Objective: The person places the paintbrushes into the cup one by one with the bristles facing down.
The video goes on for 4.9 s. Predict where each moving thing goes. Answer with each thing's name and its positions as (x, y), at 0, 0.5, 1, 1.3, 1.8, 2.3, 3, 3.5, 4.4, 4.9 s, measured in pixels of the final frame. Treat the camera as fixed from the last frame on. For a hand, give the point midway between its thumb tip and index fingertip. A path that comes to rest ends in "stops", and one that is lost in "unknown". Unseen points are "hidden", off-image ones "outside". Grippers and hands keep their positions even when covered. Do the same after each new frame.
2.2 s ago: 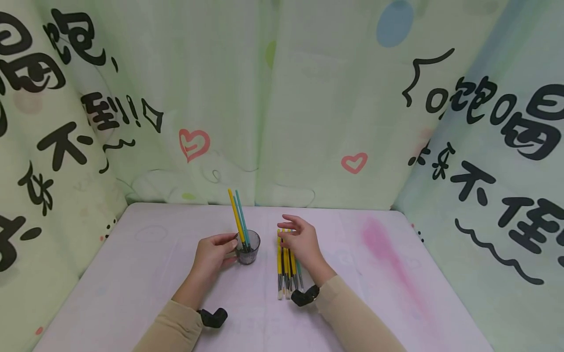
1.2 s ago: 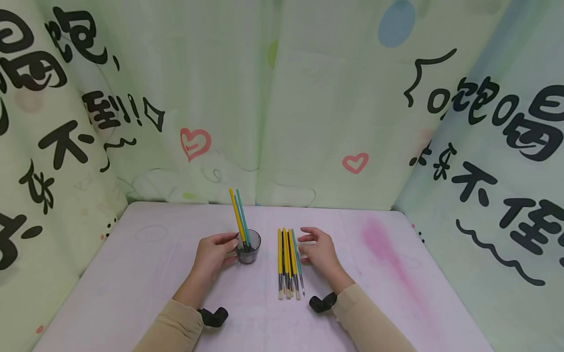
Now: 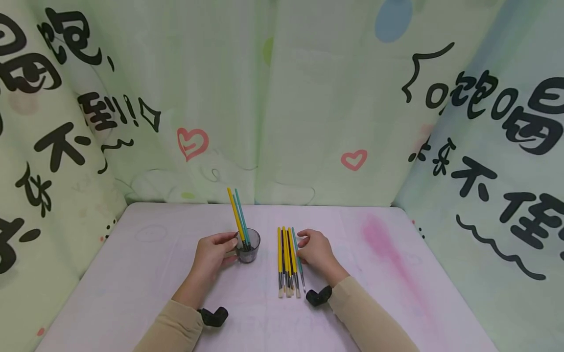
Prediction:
teal paintbrush: (299, 260) (300, 258) (300, 258) (301, 254) (301, 250) (295, 241) (284, 220) (279, 212) (263, 213) (257, 218)
right hand: (304, 243) (306, 241) (305, 241) (306, 240) (305, 235) (301, 223) (293, 209) (290, 198) (274, 199) (268, 205)

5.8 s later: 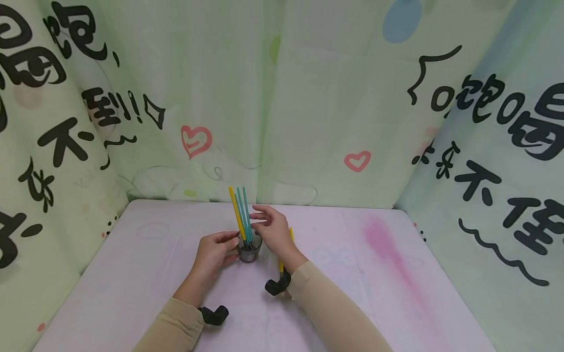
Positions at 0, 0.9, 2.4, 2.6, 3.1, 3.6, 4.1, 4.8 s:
right hand: (261, 214) (276, 217) (304, 232) (304, 236) (301, 241) stops

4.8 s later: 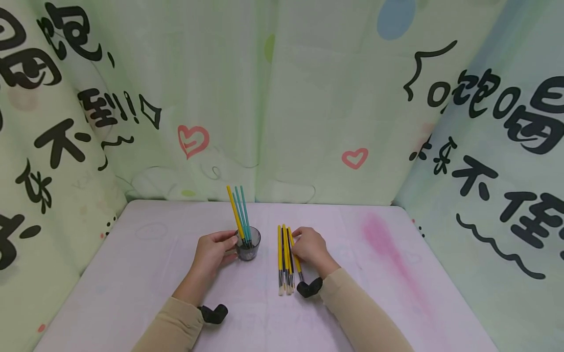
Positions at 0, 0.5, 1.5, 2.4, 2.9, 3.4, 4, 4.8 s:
yellow flat paintbrush: (296, 260) (297, 256) (294, 228) (281, 209) (274, 205) (263, 212) (256, 215) (248, 216)
right hand: (301, 242) (302, 239) (303, 211) (295, 192) (287, 190) (275, 196) (266, 203) (262, 210)

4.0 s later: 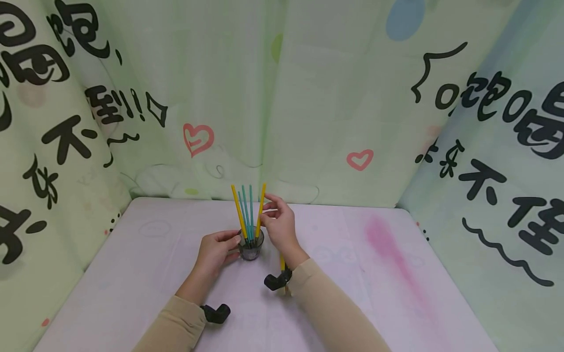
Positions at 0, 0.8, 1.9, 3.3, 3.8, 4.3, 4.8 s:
right hand: (270, 203) (266, 210) (284, 215) (302, 235) (301, 241) (303, 244) (304, 244)

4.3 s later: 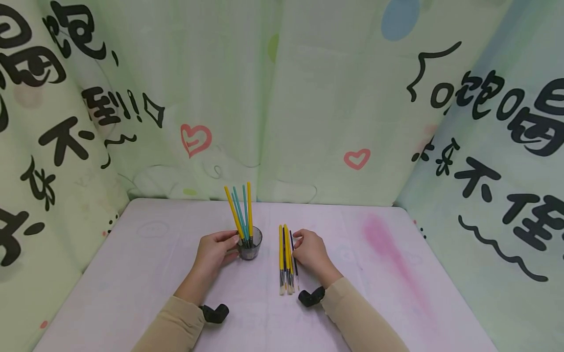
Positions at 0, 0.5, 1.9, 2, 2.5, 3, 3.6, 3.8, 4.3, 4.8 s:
thin black paintbrush: (295, 259) (295, 259) (300, 248) (300, 243) (299, 231) (293, 222) (279, 209) (274, 206) (262, 216) (259, 219)
right hand: (301, 243) (302, 243) (305, 233) (305, 230) (308, 217) (301, 209) (290, 196) (285, 195) (274, 203) (268, 207)

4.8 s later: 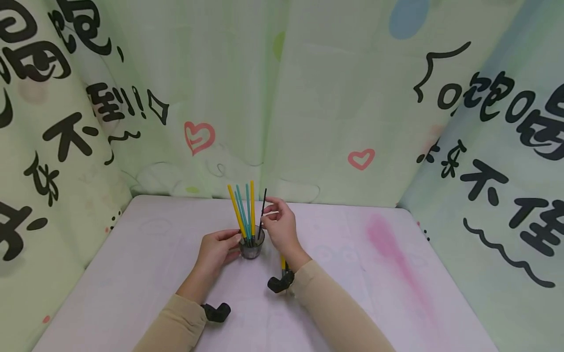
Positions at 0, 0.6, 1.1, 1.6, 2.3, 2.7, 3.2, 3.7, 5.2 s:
right hand: (271, 206) (273, 213) (284, 216) (292, 220) (300, 230) (300, 237) (295, 240) (295, 242) (300, 242)

